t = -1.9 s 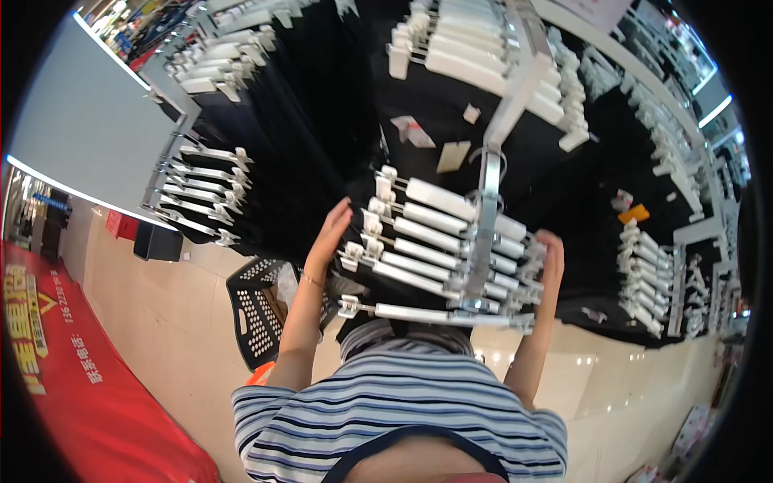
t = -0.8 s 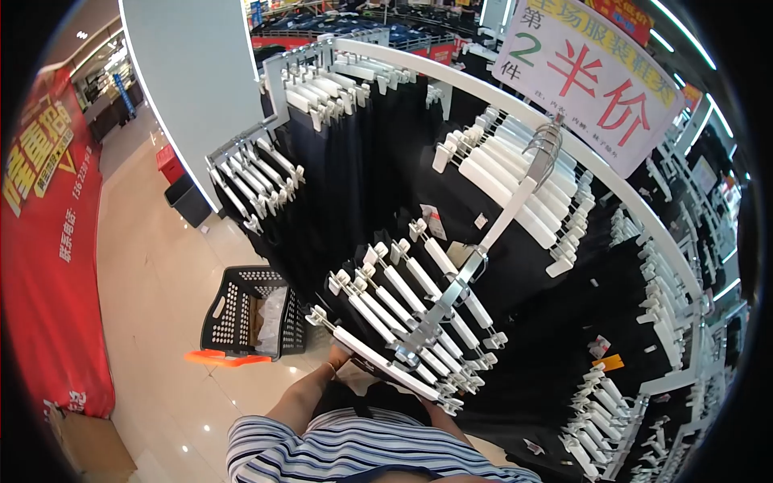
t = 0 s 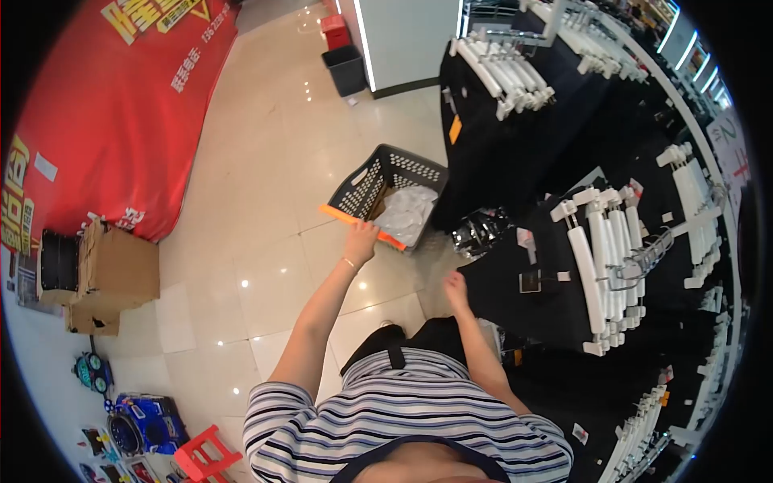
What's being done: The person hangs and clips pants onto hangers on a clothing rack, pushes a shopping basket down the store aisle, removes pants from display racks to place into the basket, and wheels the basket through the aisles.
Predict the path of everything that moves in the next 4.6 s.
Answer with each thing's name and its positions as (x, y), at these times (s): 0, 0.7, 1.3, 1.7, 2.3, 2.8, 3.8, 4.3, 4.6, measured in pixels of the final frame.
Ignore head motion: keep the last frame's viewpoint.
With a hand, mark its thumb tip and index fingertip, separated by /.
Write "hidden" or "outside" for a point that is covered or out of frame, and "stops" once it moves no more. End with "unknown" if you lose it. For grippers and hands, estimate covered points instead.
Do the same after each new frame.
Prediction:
dark shopping basket with orange handle: (389, 199) (378, 187) (396, 127) (422, 92) (483, 74) (526, 77) (599, 117) (624, 152) (638, 174)
left hand: (370, 244)/(377, 227) (340, 223)/(339, 221) (377, 154)/(374, 153) (405, 110)/(403, 110) (457, 70)/(458, 69) (505, 69)/(506, 70) (585, 100)/(584, 101) (614, 130)/(613, 131) (630, 152)/(630, 153)
right hand: (443, 280)/(450, 270) (352, 229)/(358, 229) (387, 158)/(391, 158) (412, 116)/(415, 118) (464, 81)/(466, 82) (509, 82)/(511, 82) (582, 104)/(584, 107) (611, 136)/(612, 138) (626, 157)/(627, 160)

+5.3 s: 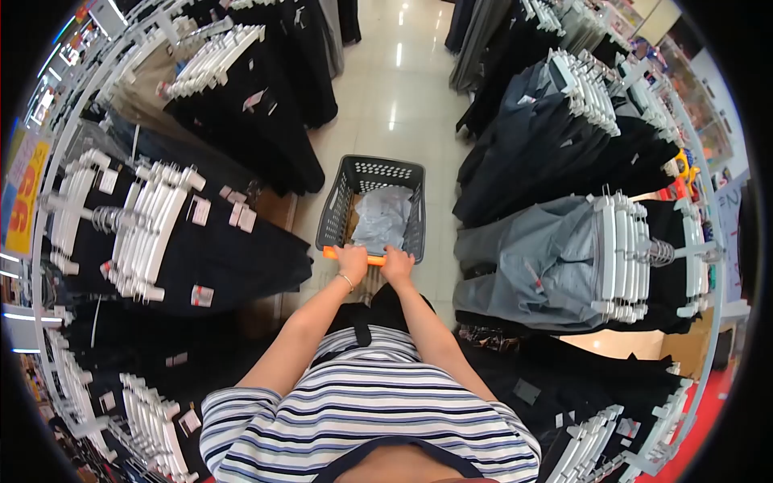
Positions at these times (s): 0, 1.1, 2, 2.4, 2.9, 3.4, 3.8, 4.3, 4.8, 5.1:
dark shopping basket with orange handle: (373, 211) (401, 104) (415, 69) (419, 62) stops
dark pants with small gold label on hanger: hidden (497, 39) (505, 10) (502, 12) outside outside outside outside outside outside
left hand: (359, 256)/(360, 255) (396, 84)/(397, 84) (416, 43)/(416, 42) (441, 34)/(432, 29) outside outside outside outside outside outside
right hand: (388, 260)/(387, 251) (417, 94)/(416, 86) (518, 8)/(521, 12) (528, 14)/(532, 20) outside outside outside (497, 21)/(495, 22) (510, 40)/(508, 44) (498, 31)/(496, 34)

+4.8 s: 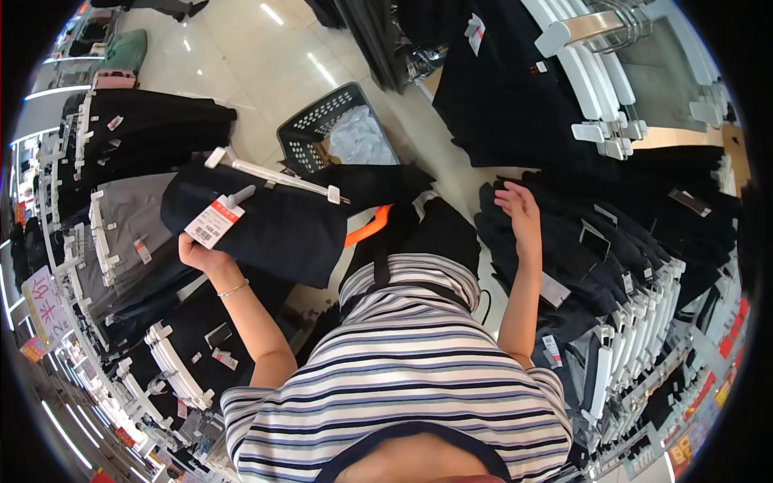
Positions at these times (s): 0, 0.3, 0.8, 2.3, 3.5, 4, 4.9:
dark pants with small gold label on hanger: (278, 220) (280, 229) (317, 187) (311, 222) (408, 209) stops
dark pants with black-and-white tag on hanger: (507, 97) (507, 97) (507, 97) (507, 97) (507, 97) (510, 121) (525, 219)
left hand: (189, 234)/(192, 219) (215, 235)/(220, 248) (324, 252)/(331, 249) (287, 278)/(283, 253) (350, 152)/(354, 151) (440, 126)/(434, 107) (428, 125)/(455, 110)
right hand: (512, 192)/(506, 185) (480, 185)/(474, 179) (410, 194)/(410, 192) (374, 142)/(368, 140) (559, 156)/(590, 158) (541, 160)/(548, 147) (427, 294)/(419, 275)

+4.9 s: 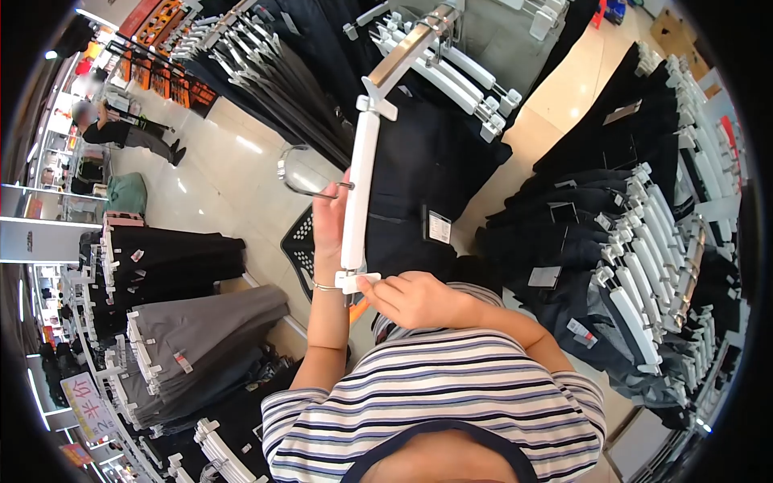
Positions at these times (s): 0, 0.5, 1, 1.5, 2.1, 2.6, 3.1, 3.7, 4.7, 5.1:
dark pants with black-and-white tag on hanger: (411, 205) (318, 219) (270, 268) (240, 299) (297, 285) (331, 271) (361, 276) stops
dark pants with black-and-gold tags on hanger: (465, 139) (465, 139) (465, 139) (465, 139) (465, 139) (465, 139) (438, 183) (480, 226) (451, 240) (437, 234)
left hand: (330, 182)/(356, 167) (204, 284)/(225, 240) (191, 352)/(195, 321) (181, 340)/(180, 320) (283, 255)/(279, 255) (323, 274)/(326, 271) (387, 213)/(387, 208) (418, 270)/(431, 246) (364, 278)/(378, 232) (359, 237)/(361, 216)
right hand: (385, 299)/(366, 281) (388, 227)/(381, 238) (384, 199)/(370, 206) (338, 229)/(330, 236) (337, 288)/(335, 286) (467, 199)/(492, 189) (472, 200)/(459, 196) (456, 297)/(469, 261) (452, 308)/(463, 271) (492, 265)/(502, 243)

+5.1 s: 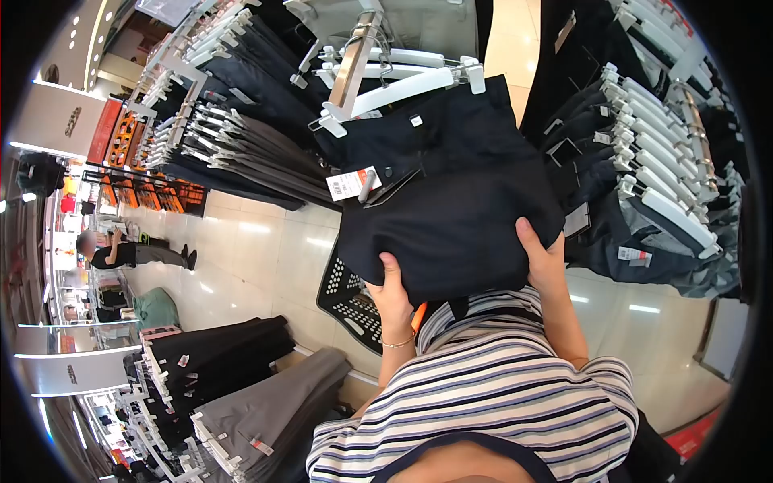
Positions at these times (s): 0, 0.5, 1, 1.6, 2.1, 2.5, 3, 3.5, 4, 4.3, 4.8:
dark pants with black-and-gold tags on hanger: (447, 199) (475, 189) (454, 188) (444, 197) (443, 202) (452, 205) (448, 183) (441, 182) (454, 201) (374, 221) (346, 303)
left hand: (383, 254)/(377, 235) (429, 266)/(446, 241) (477, 252)/(461, 230) (469, 260)/(453, 237) (456, 259)/(440, 232) (399, 254)/(388, 232) (405, 237)/(401, 229) (402, 218)/(400, 209) (381, 200)/(379, 192) (275, 234)/(275, 225) (286, 315)/(287, 315)
right hand: (519, 222)/(519, 199) (520, 252)/(520, 226) (491, 238)/(497, 225) (485, 247)/(491, 226) (494, 248)/(497, 228) (532, 222)/(526, 210) (513, 188)/(515, 171) (480, 146)/(481, 131) (535, 164)/(534, 142) (444, 198)/(438, 159) (382, 275)/(376, 260)

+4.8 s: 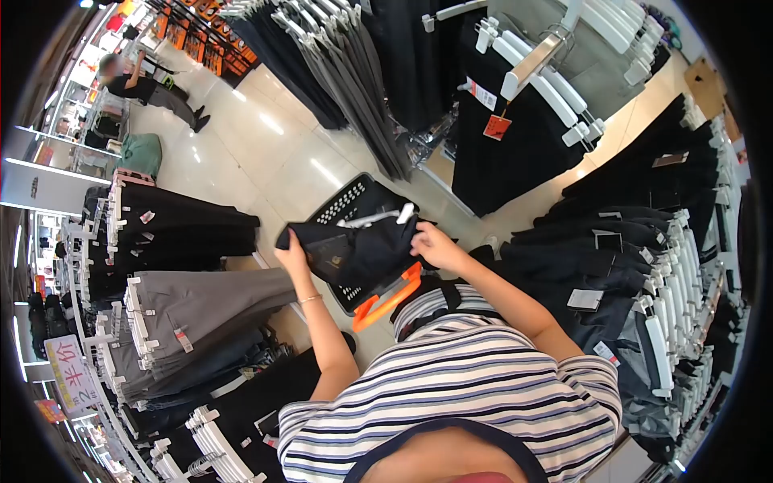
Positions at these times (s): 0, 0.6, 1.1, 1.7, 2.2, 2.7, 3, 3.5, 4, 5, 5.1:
dark pants with black-and-gold tags on hanger: (356, 248) (410, 210) stops
dark pants with orange tag on hanger: (501, 151) (501, 151) (501, 151) (503, 150) (515, 187) (492, 219) (430, 221) (393, 250) (350, 226) (328, 215) (290, 206)
left hand: (290, 228)/(290, 228) (376, 237)/(377, 236) (442, 189)/(444, 190) (456, 199)/(459, 201) (451, 185)/(439, 172) (444, 197)/(427, 181) (357, 230)/(361, 207) (352, 277)/(329, 265) (248, 276)/(253, 273) (263, 250)/(253, 246) (215, 251)/(201, 247)
right hand: (411, 243)/(411, 226) (547, 197)/(559, 184) (561, 149)/(580, 148) (552, 146)/(563, 145) (583, 165)/(580, 158) (603, 193)/(594, 178) (549, 187)/(518, 168) (440, 234)/(421, 219) (364, 140)/(355, 142) (297, 183)/(290, 178) (248, 151)/(232, 144)

